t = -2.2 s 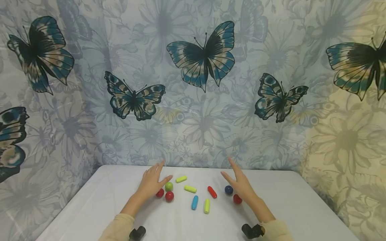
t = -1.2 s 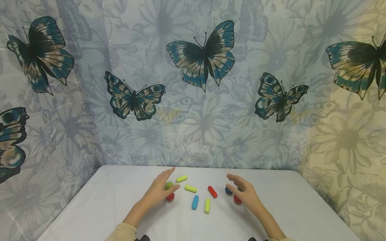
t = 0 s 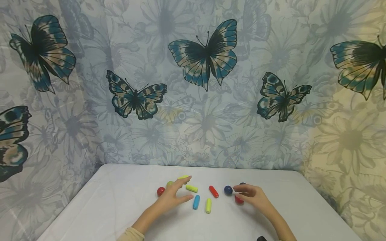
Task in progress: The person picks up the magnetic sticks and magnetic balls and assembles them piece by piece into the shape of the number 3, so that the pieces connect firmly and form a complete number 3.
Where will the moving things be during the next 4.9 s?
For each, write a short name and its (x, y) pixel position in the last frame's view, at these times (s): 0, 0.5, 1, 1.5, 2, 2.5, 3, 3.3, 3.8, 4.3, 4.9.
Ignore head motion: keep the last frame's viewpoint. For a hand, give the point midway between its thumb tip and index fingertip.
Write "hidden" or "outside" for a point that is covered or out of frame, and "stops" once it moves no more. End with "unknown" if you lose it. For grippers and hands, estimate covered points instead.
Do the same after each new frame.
yellow-green magnetic stick: (209, 206) (209, 206) (209, 206) (209, 206) (208, 205) (208, 204) (209, 205) (208, 206) (205, 204) (202, 210) (202, 211)
left hand: (197, 187) (205, 195) (211, 201) (215, 205) (216, 207) (214, 209) (212, 209) (212, 209) (209, 207) (207, 212) (208, 213)

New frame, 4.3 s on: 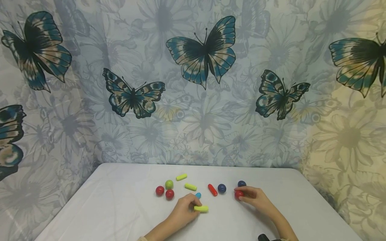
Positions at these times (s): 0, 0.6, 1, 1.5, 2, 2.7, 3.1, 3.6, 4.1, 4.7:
red magnetic ball: (239, 195) (238, 195) (235, 196) (229, 198) (223, 201) (217, 205) (215, 207) stops
right hand: (242, 194) (242, 194) (239, 195) (233, 198) (227, 202) (222, 205) (220, 206) stops

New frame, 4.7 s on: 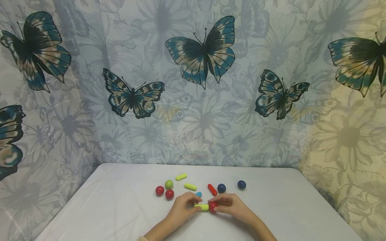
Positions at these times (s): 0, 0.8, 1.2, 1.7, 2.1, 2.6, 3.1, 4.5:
red magnetic ball: (159, 191) (159, 191) (159, 191) (159, 191) (159, 191) (159, 189) (158, 188) (175, 190)
left hand: (207, 206) (190, 187) (177, 182) (170, 183) (167, 186) (165, 188) (164, 187) (181, 189)

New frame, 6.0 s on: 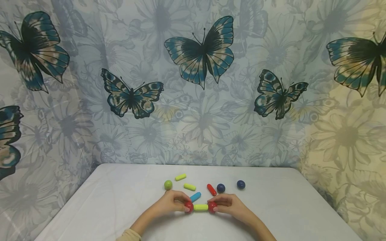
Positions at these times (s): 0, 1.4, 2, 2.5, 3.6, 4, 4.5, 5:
left hand: (195, 207) (204, 204) (206, 208) stops
right hand: (217, 205) (217, 205) (217, 205) (216, 204) (215, 190) stops

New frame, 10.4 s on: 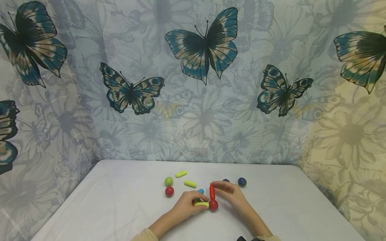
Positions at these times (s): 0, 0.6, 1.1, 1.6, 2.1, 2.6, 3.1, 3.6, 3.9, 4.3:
dark blue magnetic ball: (226, 181) (226, 181) (226, 181) (225, 184) (223, 185) (223, 184) (223, 183) (217, 182) (214, 180) (212, 180)
right hand: (219, 187) (224, 182) (229, 179) (229, 183) (228, 185) (228, 185) (228, 184) (222, 181) (219, 180) (217, 180)

